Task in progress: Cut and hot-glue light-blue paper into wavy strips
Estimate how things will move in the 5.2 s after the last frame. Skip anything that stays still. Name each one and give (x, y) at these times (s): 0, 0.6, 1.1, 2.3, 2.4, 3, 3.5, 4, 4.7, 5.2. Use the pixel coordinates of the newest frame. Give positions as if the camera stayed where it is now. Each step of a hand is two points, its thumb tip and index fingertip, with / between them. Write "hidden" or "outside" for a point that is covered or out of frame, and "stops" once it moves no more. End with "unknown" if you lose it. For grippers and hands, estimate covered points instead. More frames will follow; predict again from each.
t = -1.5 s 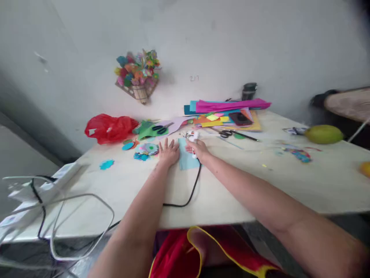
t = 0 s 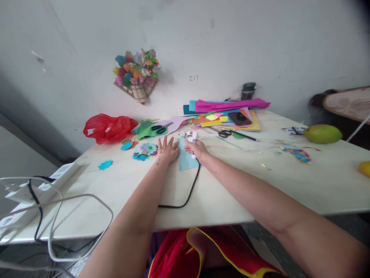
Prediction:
light-blue paper sheet: (184, 156) (184, 156) (184, 156) (184, 156) (184, 156) (184, 156) (184, 156) (184, 156) (187, 152) (167, 136)
white corded hot glue gun: (193, 138) (192, 138) (193, 138) (191, 137) (191, 137) (204, 129) (201, 133) (198, 133) (199, 134) (195, 133)
left hand: (178, 147)/(178, 142) (178, 147)/(178, 137) (179, 146)/(178, 137) (180, 145)/(181, 141) (180, 146)/(181, 142) (180, 145)/(179, 139) (179, 144)/(176, 138) (177, 146)/(174, 139) (176, 151)/(175, 151) (159, 136)/(157, 130)
right hand: (185, 141)/(185, 143) (184, 141)/(185, 143) (185, 141)/(185, 142) (184, 138)/(183, 140) (184, 136)/(183, 140) (201, 134)/(204, 134) (199, 139)/(204, 134) (201, 140)/(201, 132) (203, 140)/(203, 132) (200, 139)/(199, 130)

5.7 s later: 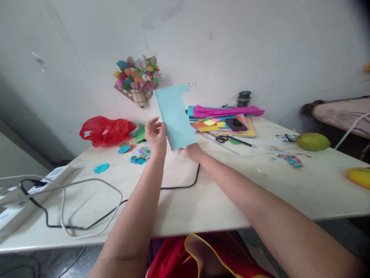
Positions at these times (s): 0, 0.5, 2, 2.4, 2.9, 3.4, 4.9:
light-blue paper sheet: (175, 117) (193, 141) (198, 153) (198, 155) (196, 156) (195, 157) (192, 153)
left hand: (163, 124)/(157, 120) (182, 140)/(177, 136) (184, 140)/(181, 148) (183, 141)/(179, 148) (181, 140)/(177, 147) (177, 138)/(174, 146) (171, 135)/(171, 142)
right hand: (183, 147)/(181, 142) (199, 131)/(195, 135) unknown

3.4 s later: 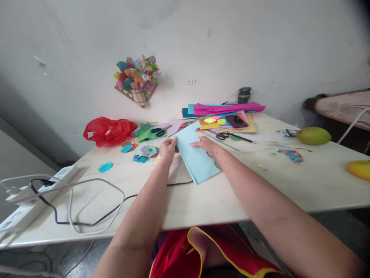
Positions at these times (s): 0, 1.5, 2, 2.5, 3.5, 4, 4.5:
light-blue paper sheet: (195, 153) (192, 149) (193, 146) (191, 144) (192, 134) (193, 130) (195, 127)
left hand: (178, 136)/(175, 144) (172, 133)/(172, 140) (170, 134)/(173, 143) (180, 138)/(178, 146) (186, 140)/(183, 147) (188, 141)/(184, 150) (188, 142)/(185, 151)
right hand: (189, 145)/(190, 143) (190, 144)/(196, 145) (192, 141)/(199, 143) unknown

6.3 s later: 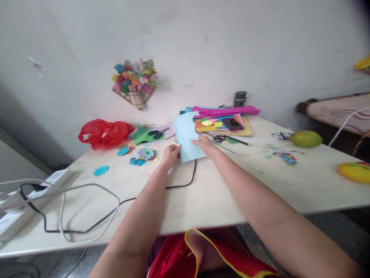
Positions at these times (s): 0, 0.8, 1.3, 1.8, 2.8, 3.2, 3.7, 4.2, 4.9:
light-blue paper sheet: (188, 137) (185, 139) (183, 140) (184, 141) (174, 134) (173, 134) (162, 132) (157, 130) (159, 132)
black-handled scissors: (217, 138) (217, 138) (217, 138) (216, 138) (202, 145) (203, 146) (201, 142) (197, 149) (192, 151)
left hand: (184, 145)/(180, 151) (178, 142)/(176, 147) (177, 143)/(174, 146) (177, 143)/(175, 146) (169, 139)/(168, 140) (167, 138)/(164, 139) (160, 139)/(156, 141) stops
right hand: (190, 141)/(191, 143) (192, 139)/(194, 142) (220, 135)/(219, 137) (221, 139)/(220, 137) (205, 146)/(202, 142) (206, 147)/(205, 143) (198, 143)/(197, 140) (198, 149)/(198, 151) (191, 154)/(191, 156)

